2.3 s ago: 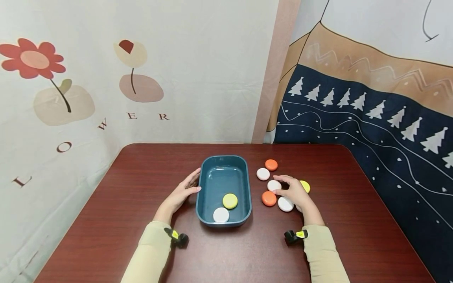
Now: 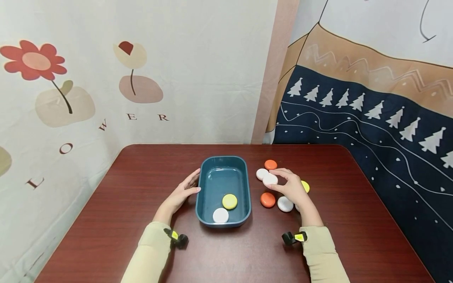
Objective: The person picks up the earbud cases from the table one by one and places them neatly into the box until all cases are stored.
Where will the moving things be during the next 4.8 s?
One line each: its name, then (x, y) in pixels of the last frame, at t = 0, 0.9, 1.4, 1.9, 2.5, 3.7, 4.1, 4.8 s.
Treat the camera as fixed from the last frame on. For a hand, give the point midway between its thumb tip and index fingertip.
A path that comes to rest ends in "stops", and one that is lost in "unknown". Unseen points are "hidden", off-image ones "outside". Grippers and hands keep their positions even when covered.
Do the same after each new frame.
white round earbud case: (270, 180) (255, 185) (248, 191) (243, 199) (241, 203) (236, 215) stops
right hand: (262, 178) (247, 184) (240, 191) (236, 198) (233, 203) (233, 205) (238, 200) (251, 191)

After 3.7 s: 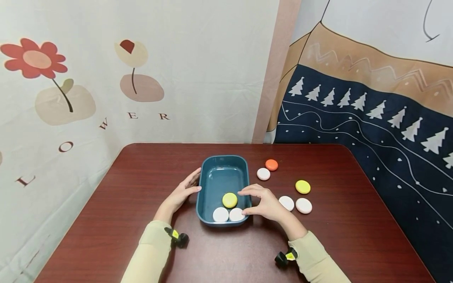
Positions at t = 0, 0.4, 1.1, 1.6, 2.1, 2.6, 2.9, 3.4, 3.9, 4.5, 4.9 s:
right hand: (234, 204) (238, 199) (251, 191) (256, 192) (258, 195) (259, 197) (260, 198) (260, 199) (259, 199) (259, 195) (259, 191)

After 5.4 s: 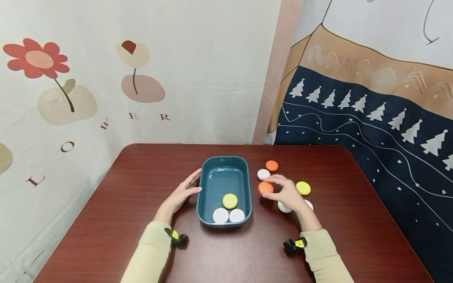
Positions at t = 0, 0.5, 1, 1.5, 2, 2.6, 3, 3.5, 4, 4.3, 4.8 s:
orange round earbud case: (266, 189) (259, 185) (251, 184) (243, 183) (238, 183) stops
right hand: (257, 187) (251, 184) (242, 182) (235, 182) (229, 181) (230, 180) (230, 181) (231, 180) (237, 177) (244, 173) (252, 170)

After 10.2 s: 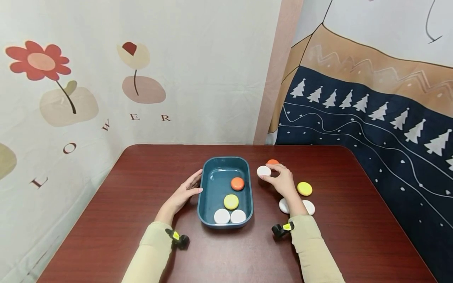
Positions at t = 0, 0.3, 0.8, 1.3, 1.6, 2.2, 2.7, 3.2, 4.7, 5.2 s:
white round earbud case: (264, 171) (263, 170) (259, 170) (252, 172) (249, 173) (239, 175) (233, 179) (228, 182) (222, 186) (222, 186)
right hand: (258, 170) (257, 168) (253, 168) (245, 170) (242, 171) (232, 174) (226, 178) (222, 181) (221, 181) (227, 176)

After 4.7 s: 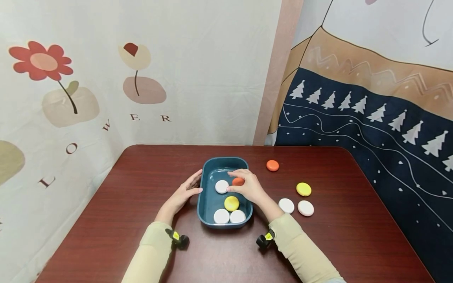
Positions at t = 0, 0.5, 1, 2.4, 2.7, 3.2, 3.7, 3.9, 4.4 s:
right hand: (221, 181) (227, 176) (238, 169) (258, 160) (260, 159) (264, 160) (266, 161) stops

